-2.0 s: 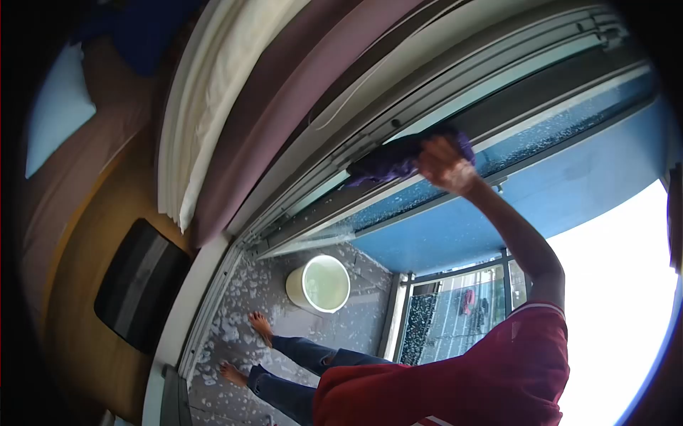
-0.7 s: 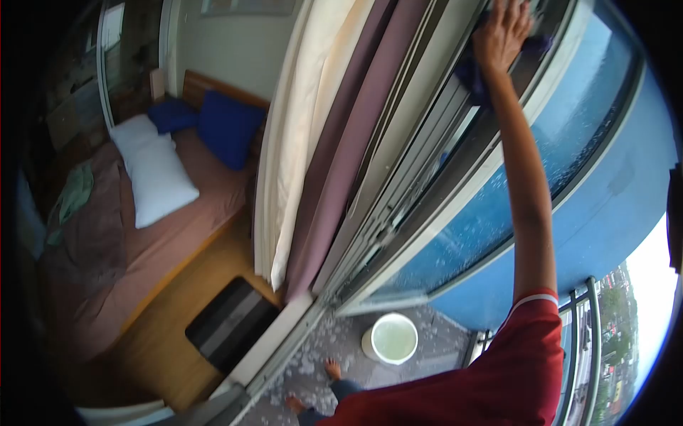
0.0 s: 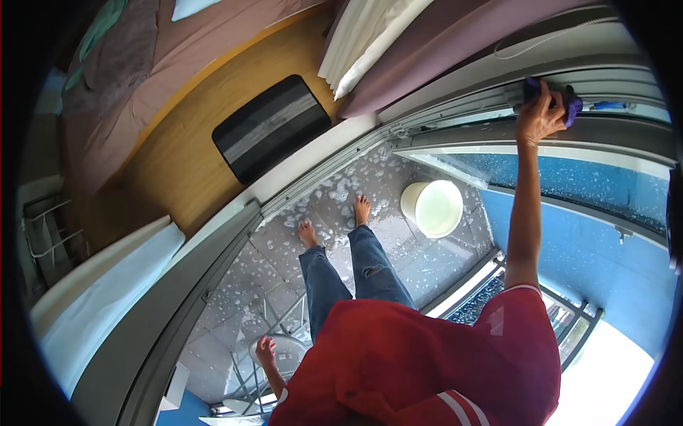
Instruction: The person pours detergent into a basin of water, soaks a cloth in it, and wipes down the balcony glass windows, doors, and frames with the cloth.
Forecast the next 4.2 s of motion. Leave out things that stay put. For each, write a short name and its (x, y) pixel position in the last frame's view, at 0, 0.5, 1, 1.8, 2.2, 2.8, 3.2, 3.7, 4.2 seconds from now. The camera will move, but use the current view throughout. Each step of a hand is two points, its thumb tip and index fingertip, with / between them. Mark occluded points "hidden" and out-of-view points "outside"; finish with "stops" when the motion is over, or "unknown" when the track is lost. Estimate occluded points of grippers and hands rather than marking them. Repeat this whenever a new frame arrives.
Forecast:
purple cloth: (555, 101) (476, 127) (428, 193) outside outside outside (298, 318) (267, 214) (345, 162)
left hand: (267, 337)/(265, 333) (310, 322)/(308, 320) (354, 320)/(349, 318) outside (292, 424)/(285, 423) outside (294, 329)/(294, 329) (270, 231)/(264, 226) (270, 226)/(264, 215)
right hand: (541, 92)/(545, 78) (453, 137)/(449, 124) (430, 193)/(427, 187) (329, 391)/(318, 389) (355, 328)/(352, 322) (313, 378)/(309, 376) (312, 324)/(302, 323) (272, 222)/(264, 220) (344, 167)/(336, 163)

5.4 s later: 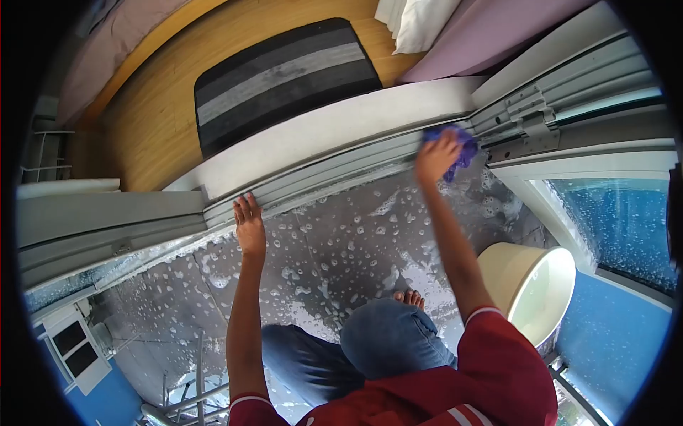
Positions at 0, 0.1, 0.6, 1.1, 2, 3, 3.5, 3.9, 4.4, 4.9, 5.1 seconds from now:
purple cloth: (452, 149) (433, 149) (461, 144) (400, 172) (233, 225) (178, 264) (143, 293) hidden hidden hidden hidden
left hand: (261, 212)/(249, 195) (260, 210)/(248, 193) (257, 212)/(248, 194) (257, 211)/(248, 193) (256, 333)/(225, 325) (221, 348)/(207, 343) (186, 372)/(175, 363) unknown
right hand: (429, 140)/(445, 132) (421, 140)/(438, 133) (457, 138)/(471, 139) (367, 185)/(383, 166) (231, 230)/(223, 225) (196, 259)/(178, 268) (134, 285)/(133, 284) unknown

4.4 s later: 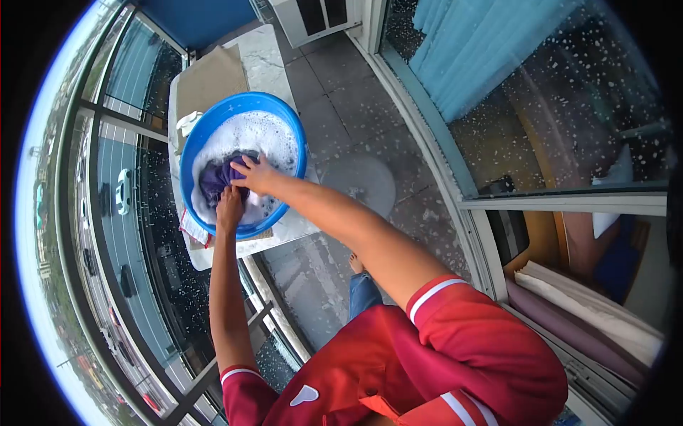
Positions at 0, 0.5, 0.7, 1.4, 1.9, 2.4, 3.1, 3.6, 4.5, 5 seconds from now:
purple cloth: (224, 177) (342, 81) (452, 97) (453, 189) (423, 133) (424, 139) (388, 78) (369, 55) (375, 68) (393, 93)
gray round folding stool: (361, 184) (361, 184) (361, 184) (356, 195) (294, 184) (317, 164) stops
left hand: (234, 195)/(232, 182) (343, 80)/(345, 80) (456, 117)/(456, 93) (344, 155)/(340, 157) (271, 147)/(265, 140) (397, 101)/(394, 93) (380, 98)/(376, 91) (363, 99)/(359, 90) (362, 98)/(358, 90) (375, 88)/(369, 78)
right hand: (252, 187)/(234, 181) (340, 95)/(329, 95) (471, 81)/(456, 76) (451, 192)/(452, 188) (425, 140)/(421, 132) (425, 139)/(421, 132) (391, 87)/(390, 81) (373, 62)/(371, 56) (379, 77)/(375, 72) (395, 93)/(394, 91)

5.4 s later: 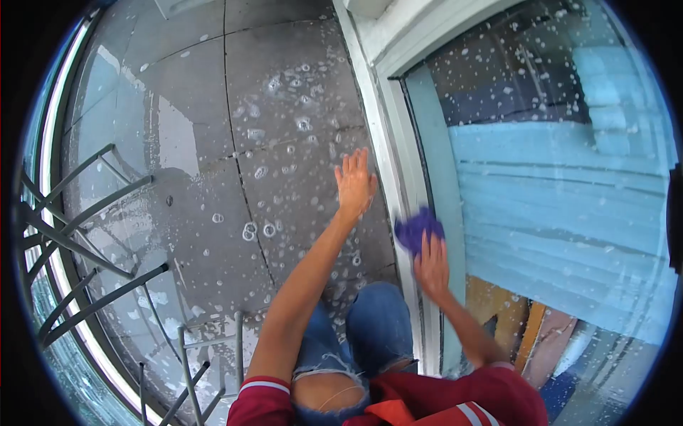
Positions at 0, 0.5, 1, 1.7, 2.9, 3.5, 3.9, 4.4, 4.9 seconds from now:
purple cloth: (419, 230) (386, 73) (366, 34) hidden hidden hidden hidden hidden hidden
left hand: (371, 178)/(364, 149) (353, 177)/(349, 155) (339, 146)/(337, 130) (382, 242)/(379, 221) unknown
right hand: (422, 242)/(424, 218) (390, 54)/(388, 52) (376, 47)/(372, 29) (404, 227)/(410, 228) unknown

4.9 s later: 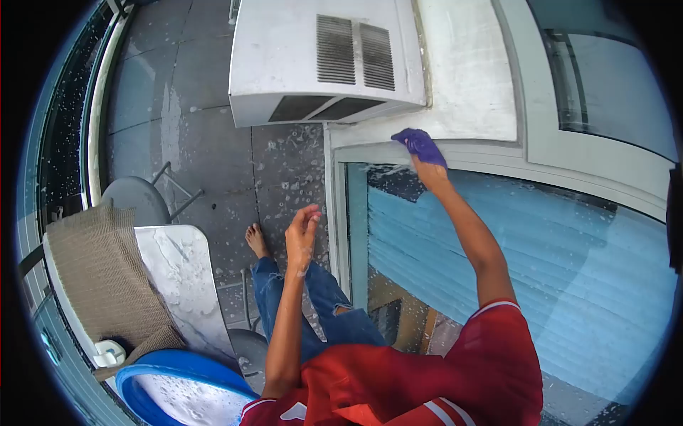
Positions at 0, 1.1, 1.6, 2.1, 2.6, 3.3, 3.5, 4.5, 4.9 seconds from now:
purple cloth: (420, 147) (509, 137) (354, 145) (404, 130) (331, 149) (422, 139) (273, 344) (212, 411) outside
left hand: (315, 217)/(316, 208) (298, 209)/(298, 202) (282, 221)/(280, 218) (269, 230)/(268, 227) (264, 239)/(261, 238) (332, 264)/(322, 241) (271, 386)/(227, 380) outside outside
right hand: (418, 158)/(414, 143) (493, 148)/(490, 132) (348, 150)/(343, 143) (385, 137)/(381, 131) (333, 147)/(332, 144) (423, 137)/(429, 140) (267, 346)/(265, 320) (176, 384)/(176, 375) outside

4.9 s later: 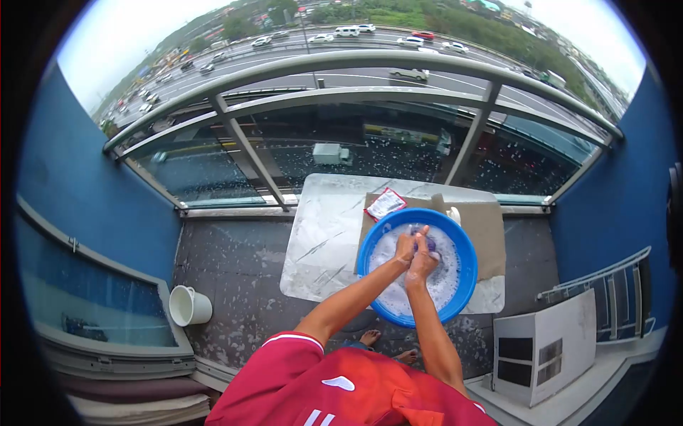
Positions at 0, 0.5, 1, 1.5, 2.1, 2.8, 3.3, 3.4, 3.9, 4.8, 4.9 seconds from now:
purple cloth: (423, 245) (466, 255) (538, 399) outside outside hidden hidden hidden hidden hidden hidden
left hand: (423, 227)/(418, 235) (499, 234)/(485, 233) (554, 407)/(549, 407) outside outside (620, 373)/(619, 377) (616, 347)/(616, 350) (622, 346)/(623, 349) unknown
right hand: (421, 235)/(419, 237) (478, 263)/(470, 259) (536, 398)/(535, 388) outside outside unknown

